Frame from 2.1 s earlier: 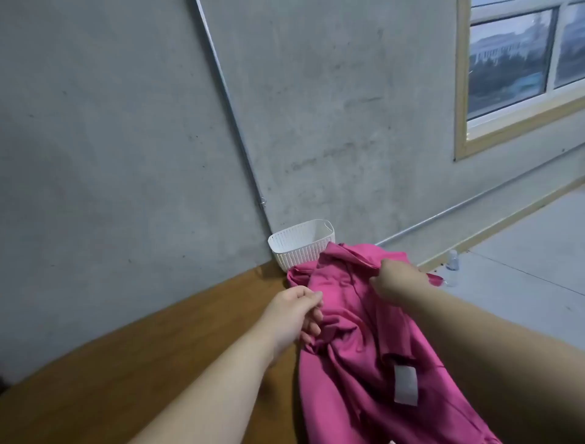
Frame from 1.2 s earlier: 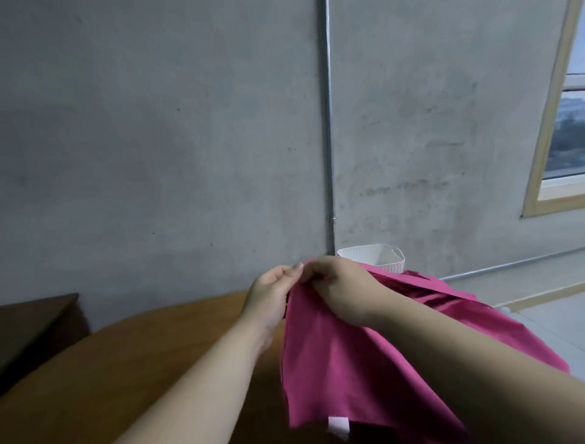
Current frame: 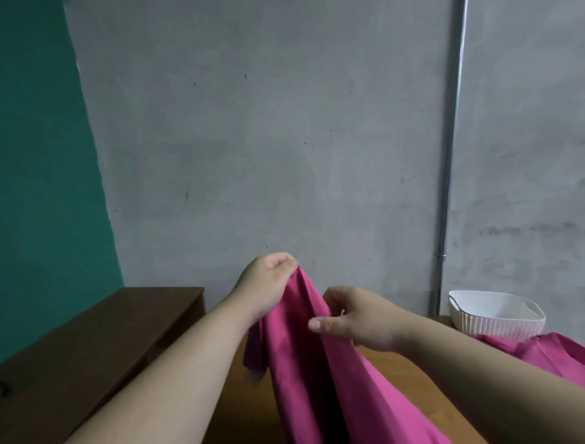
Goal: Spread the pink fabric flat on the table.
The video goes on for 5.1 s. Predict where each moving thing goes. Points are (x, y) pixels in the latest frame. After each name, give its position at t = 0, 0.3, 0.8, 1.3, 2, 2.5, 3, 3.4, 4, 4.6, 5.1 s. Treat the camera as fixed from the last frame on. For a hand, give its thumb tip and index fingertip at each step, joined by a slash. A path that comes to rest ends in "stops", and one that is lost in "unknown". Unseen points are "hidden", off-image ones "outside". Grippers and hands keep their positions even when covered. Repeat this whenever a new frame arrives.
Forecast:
pink fabric: (329, 375) (326, 368) (333, 382) (339, 386) (378, 387) (354, 377) (351, 387) (341, 383) (300, 221) (304, 283) (327, 274)
left hand: (297, 260)/(292, 280) (295, 263)/(289, 274) (310, 295)/(310, 291) (315, 292)/(309, 286) (300, 314)/(321, 308) (341, 267)/(345, 284) (280, 258)/(293, 266) (281, 239)/(288, 257) (233, 104)/(241, 105) (261, 187)/(262, 198) (257, 197)/(268, 181)
right hand: (309, 323)/(329, 321) (322, 291)/(324, 306) (336, 289)/(336, 301) (353, 296)/(352, 307) (396, 278)/(397, 288) (328, 243)/(338, 233) (343, 314)/(351, 323) (351, 317)/(368, 308) (329, 95)/(316, 97) (325, 186)/(322, 199) (362, 188)/(361, 187)

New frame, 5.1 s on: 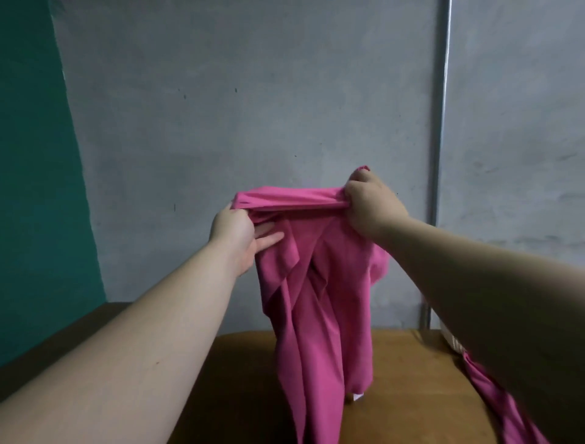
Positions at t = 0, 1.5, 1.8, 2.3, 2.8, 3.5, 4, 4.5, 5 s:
pink fabric: (315, 293) (381, 437) outside (344, 396) (318, 308) outside (328, 423) (315, 349) (311, 362)
left hand: (243, 214)/(255, 198) (312, 370)/(304, 390) outside outside/(320, 418) (270, 314)/(273, 313) outside outside/(302, 418) (282, 347)/(278, 331) (279, 369)/(273, 347)
right hand: (350, 205)/(349, 204) (409, 326)/(406, 352) outside (373, 439)/(375, 441) (355, 290)/(353, 295) outside (362, 435)/(370, 431) (349, 343)/(352, 332) (352, 367)/(344, 353)

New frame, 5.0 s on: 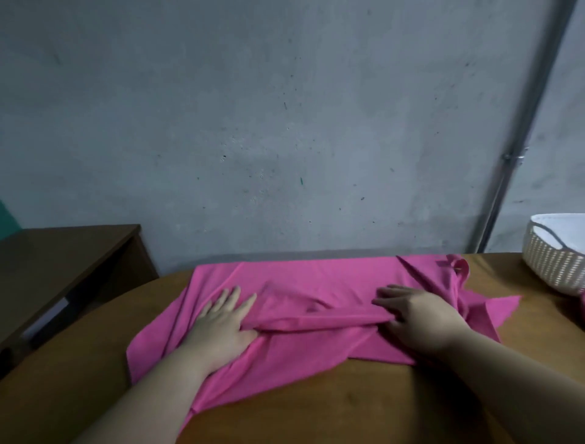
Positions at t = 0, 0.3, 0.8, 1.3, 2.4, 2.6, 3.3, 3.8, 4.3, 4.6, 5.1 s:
pink fabric: (315, 311) (329, 384) outside outside (237, 352) (240, 343) (318, 336) (371, 330) (319, 329) (314, 357) (332, 429)
left hand: (263, 325)/(255, 288) outside/(251, 396) outside outside/(141, 440) (158, 296)/(161, 278) (162, 292)/(142, 280) (307, 288)/(290, 264) (367, 276)/(351, 253) (416, 338)/(389, 300) (447, 430)/(409, 351) outside/(380, 441)
right hand: (382, 319)/(367, 294) outside/(397, 384) outside (246, 443)/(268, 408) (232, 296)/(245, 268) (231, 292)/(245, 265) (389, 277)/(396, 270) (448, 267)/(456, 264) (470, 292)/(487, 303) (533, 366)/(541, 345) outside

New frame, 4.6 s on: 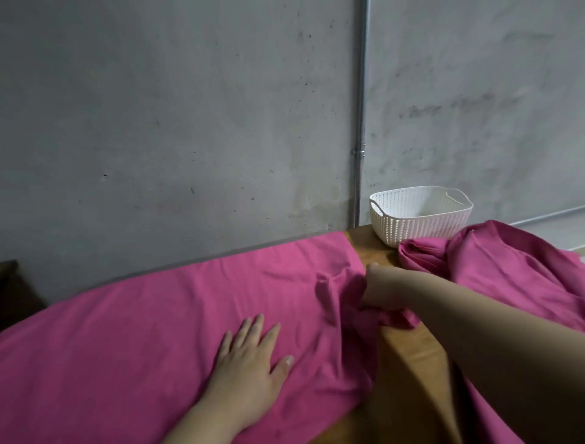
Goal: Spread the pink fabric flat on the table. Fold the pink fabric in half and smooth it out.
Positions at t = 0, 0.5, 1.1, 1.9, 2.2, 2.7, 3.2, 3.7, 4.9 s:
pink fabric: (197, 339) (195, 384) outside outside outside outside outside outside (200, 389)
left hand: (289, 359)/(279, 315) outside/(249, 386) outside outside outside outside outside outside (156, 334)/(165, 334)
right hand: (361, 301)/(371, 286) (456, 349)/(457, 319) outside/(403, 439) outside/(363, 396) outside/(347, 400) outside outside outside (363, 258)/(371, 268)

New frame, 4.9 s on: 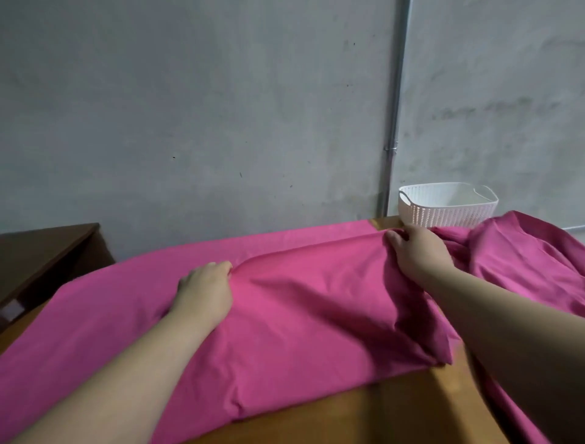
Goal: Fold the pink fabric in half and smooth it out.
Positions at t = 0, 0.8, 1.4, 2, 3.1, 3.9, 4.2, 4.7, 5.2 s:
pink fabric: (251, 320) (247, 323) (220, 407) (254, 304) (227, 384) (254, 303) (245, 352) (251, 376) (267, 356)
left hand: (220, 275)/(226, 278) (224, 321)/(232, 310) (177, 395)/(191, 371) (230, 262)/(229, 265) (195, 350)/(196, 357) (230, 264)/(229, 270) (222, 317)/(223, 318) (223, 296)/(224, 306) (239, 297)/(243, 300)
right hand: (390, 232)/(396, 242) (373, 270)/(381, 283) (420, 309)/(431, 328) (349, 223)/(358, 231) (406, 299)/(419, 316) (358, 240)/(364, 251) (393, 287)/(394, 298) (416, 284)/(423, 301) (395, 274)/(404, 278)

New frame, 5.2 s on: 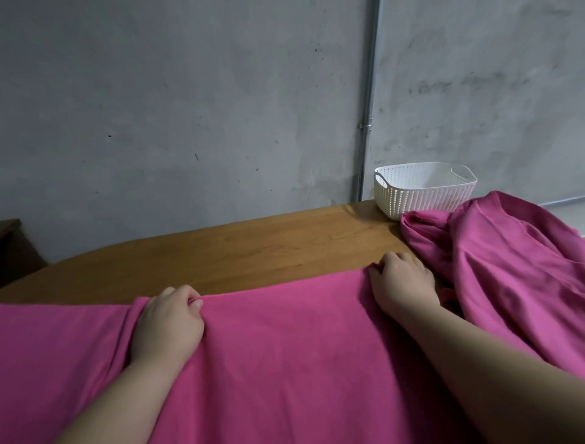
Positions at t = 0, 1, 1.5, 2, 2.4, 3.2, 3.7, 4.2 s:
pink fabric: (229, 371) (235, 366) (237, 362) (232, 380) (225, 369) (225, 364) (210, 362) (189, 367)
left hand: (194, 303)/(198, 306) (190, 305)/(199, 308) (192, 300)/(191, 311) (180, 341)/(173, 356) (188, 303)/(183, 315) (209, 285)/(200, 299) (213, 283)/(202, 296) (162, 323)/(160, 328)
right hand: (373, 264)/(383, 268) (378, 267)/(374, 265) (368, 266)/(366, 271) (378, 286)/(378, 292) (373, 269)/(369, 274) (383, 255)/(375, 255) (257, 276)/(258, 266) (232, 283)/(228, 270)

